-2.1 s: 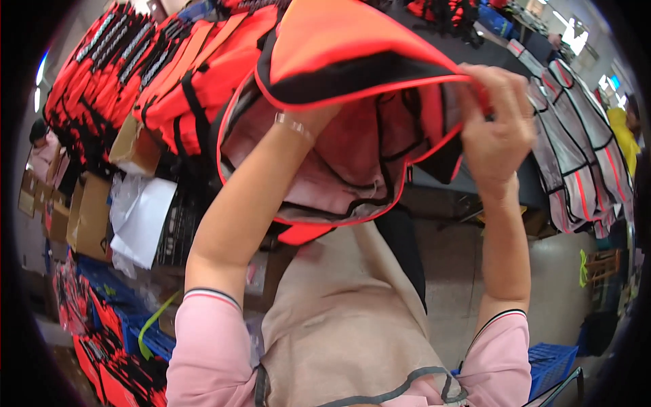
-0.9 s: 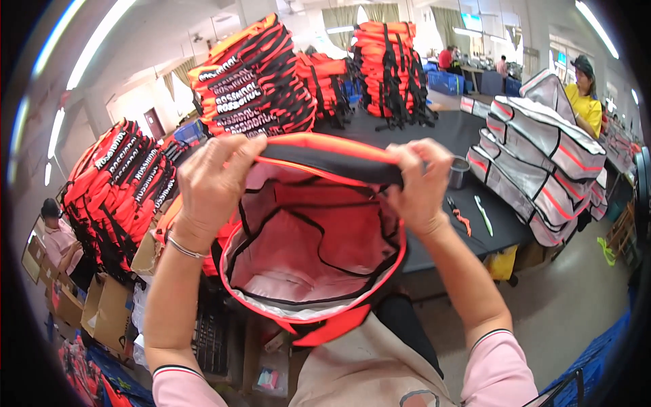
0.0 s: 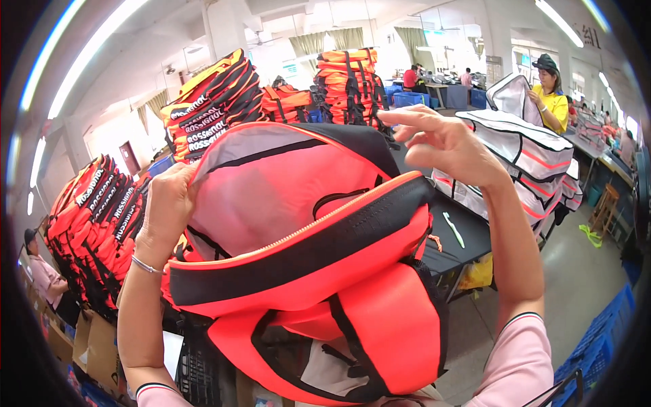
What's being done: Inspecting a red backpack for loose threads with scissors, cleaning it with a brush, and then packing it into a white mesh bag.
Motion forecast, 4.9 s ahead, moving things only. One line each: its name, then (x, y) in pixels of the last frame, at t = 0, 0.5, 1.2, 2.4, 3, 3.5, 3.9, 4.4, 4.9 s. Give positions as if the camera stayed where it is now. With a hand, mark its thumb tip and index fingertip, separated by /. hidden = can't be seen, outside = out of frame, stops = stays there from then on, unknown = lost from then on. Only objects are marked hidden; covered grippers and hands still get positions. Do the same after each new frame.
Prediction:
red backpack with black trim: (310, 259) (309, 248) (311, 288) (312, 305) (306, 319) (315, 307) (313, 303) (294, 297) (304, 254)
left hand: (196, 178)/(204, 162) (202, 139)/(213, 117) (362, 268)/(352, 231) (337, 331)/(346, 292) (321, 360)/(344, 310) (327, 317)/(328, 285) (312, 323)/(333, 294) (324, 324)/(358, 286) (214, 349)/(230, 292)
right hand: (402, 164)/(382, 123) (372, 145)/(376, 159) (312, 189)/(357, 199) (258, 221)/(288, 224) (256, 263)/(264, 251) (269, 224)/(274, 221) (277, 232)/(282, 231) (297, 243)/(310, 252) (353, 126)/(355, 139)

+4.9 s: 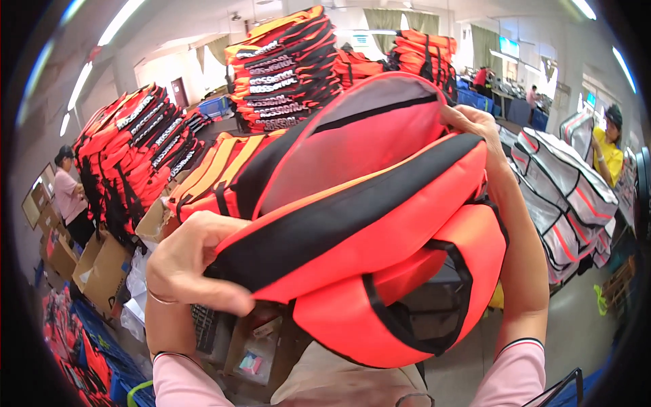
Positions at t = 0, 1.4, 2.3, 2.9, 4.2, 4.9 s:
red backpack with black trim: (371, 224) (377, 202) (375, 193) (365, 297) (363, 286) (364, 285)
left hand: (249, 313)/(280, 247) (256, 205)/(290, 177) (297, 196)/(260, 158) (313, 224)/(306, 212) (312, 340)/(306, 316) (293, 300)/(306, 300)
right hand: (441, 107)/(438, 120) (460, 91)/(460, 105) (468, 144)/(459, 141) (438, 266)/(444, 257) (359, 280)/(369, 247) (355, 301)/(362, 267)

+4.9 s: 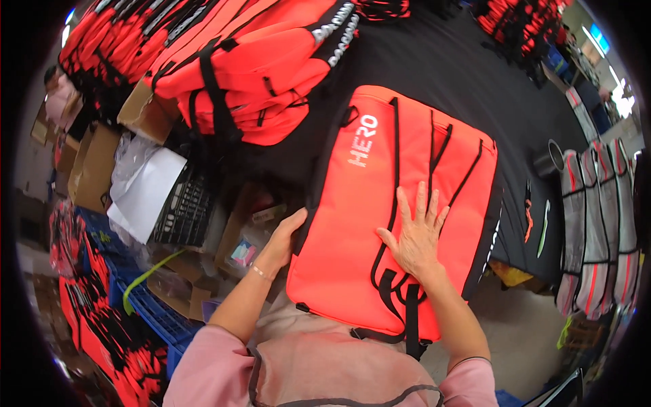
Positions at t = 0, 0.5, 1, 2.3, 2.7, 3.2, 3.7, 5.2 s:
red backpack with black trim: (397, 214) (391, 214) (387, 219) (411, 216) (399, 217) (392, 214) (430, 216) (416, 219)
thread snips with orange cord: (528, 200) (528, 200) (528, 200) (528, 200) (528, 200) (527, 189) (519, 195) (495, 185)
left hand: (302, 212)/(319, 211) (332, 231)/(314, 208) (346, 249)/(328, 225) (340, 294)/(335, 258) (301, 265)/(300, 242) (293, 259)/(297, 241) (382, 182)/(410, 167) (439, 206)/(448, 195)
right hand: (379, 232)/(403, 191) (364, 160)/(384, 177) (345, 169)/(363, 191) (416, 168)/(400, 158) (329, 172)/(341, 169) (528, 184)/(531, 184) (515, 196)/(520, 193) (477, 193)/(490, 177)

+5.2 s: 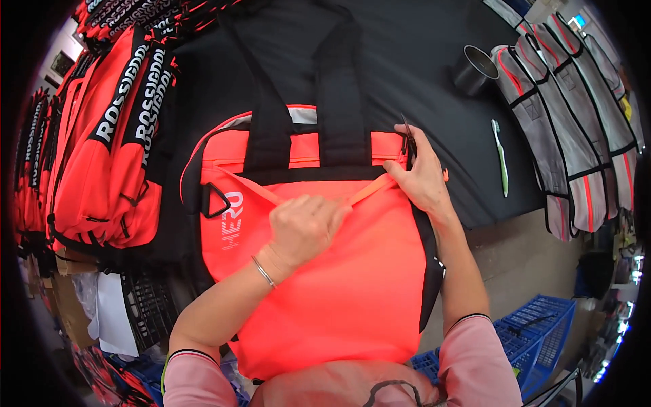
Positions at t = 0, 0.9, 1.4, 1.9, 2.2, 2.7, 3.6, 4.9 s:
red backpack with black trim: (315, 244) (321, 247) (315, 244) (310, 237) (313, 235) (303, 238) stops
thread snips with orange cord: (409, 140) (397, 131) (365, 157) (401, 81) (342, 120) (325, 156) (327, 158) (258, 153)
left hand: (340, 212)/(343, 195) (344, 165)/(341, 167) (343, 163)/(339, 165) (433, 343)/(420, 331) (320, 193)/(313, 159) (249, 208)/(244, 194) (230, 179)/(225, 168) (227, 188)/(221, 197)
right hand: (388, 162)/(400, 131) (389, 153)/(405, 118) (374, 157)/(383, 148) (379, 92)/(392, 73) (331, 128)/(338, 126) (320, 158)/(331, 157) (322, 159)/(331, 158) (258, 159)/(265, 146)

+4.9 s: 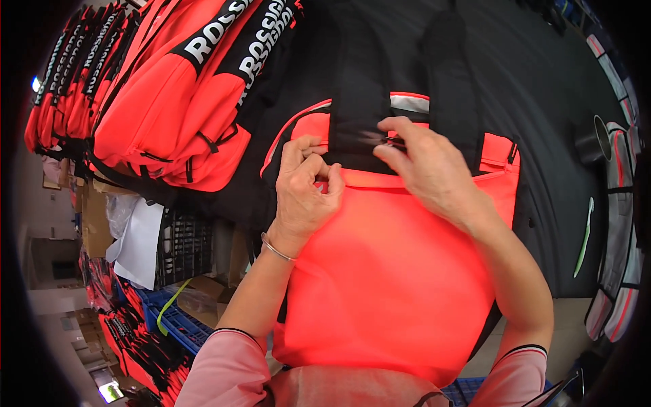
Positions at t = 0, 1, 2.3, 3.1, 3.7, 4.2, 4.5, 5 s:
red backpack with black trim: (392, 239) (390, 237) (406, 247) (426, 306) (413, 282) (402, 273) (421, 287) (417, 268)
thread snips with orange cord: (387, 140) (361, 148) (491, 72) (557, 262) (479, 362) (488, 313) (502, 357) (489, 349)
left hand: (333, 164)/(325, 173) (326, 171)/(319, 157) (399, 176)/(411, 156) (512, 202)/(499, 157) (424, 344)/(438, 321) (426, 344)/(443, 345) (475, 349)/(493, 346) (465, 335)/(479, 332)
right hand: (386, 148)/(397, 137) (374, 154)/(371, 137) (473, 75)/(478, 77) (542, 239)/(549, 212) (456, 359)/(471, 351) (477, 313)/(464, 309) (501, 362)/(507, 347) (485, 351)/(490, 347)

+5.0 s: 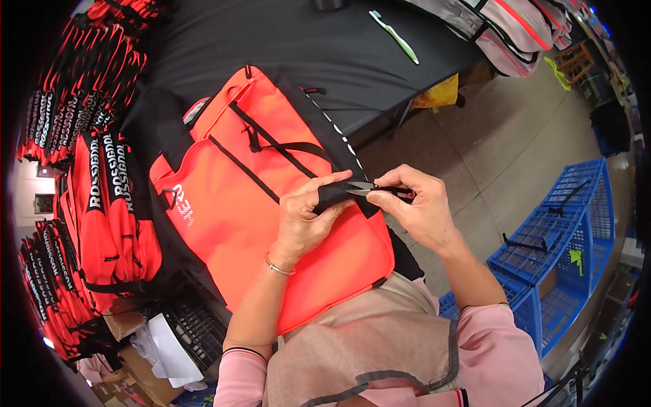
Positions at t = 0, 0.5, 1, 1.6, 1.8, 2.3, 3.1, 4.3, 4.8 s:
red backpack with black trim: (273, 198) (273, 196) (267, 200) (265, 219) (256, 225) (260, 212) (257, 222) (264, 220) (264, 222)
thread snips with orange cord: (378, 190) (387, 190) (396, 167) (341, 225) (384, 243) (479, 246) (343, 261) (334, 242) (326, 253)
left hand: (349, 202)/(352, 189) (349, 208)/(356, 194) (350, 226)/(353, 212) (325, 278)/(334, 276) (337, 245)/(345, 236) (306, 236)/(323, 225) (326, 267)/(309, 243) (316, 264)/(314, 260) (315, 260)/(313, 256)
right hand: (373, 196)/(379, 188) (377, 197)/(384, 195) (384, 180)/(389, 169) (321, 244)/(314, 221) (384, 255)/(360, 222) (469, 251)/(476, 244) (347, 253)/(330, 250) (333, 251)/(332, 228) (336, 256)/(339, 245)

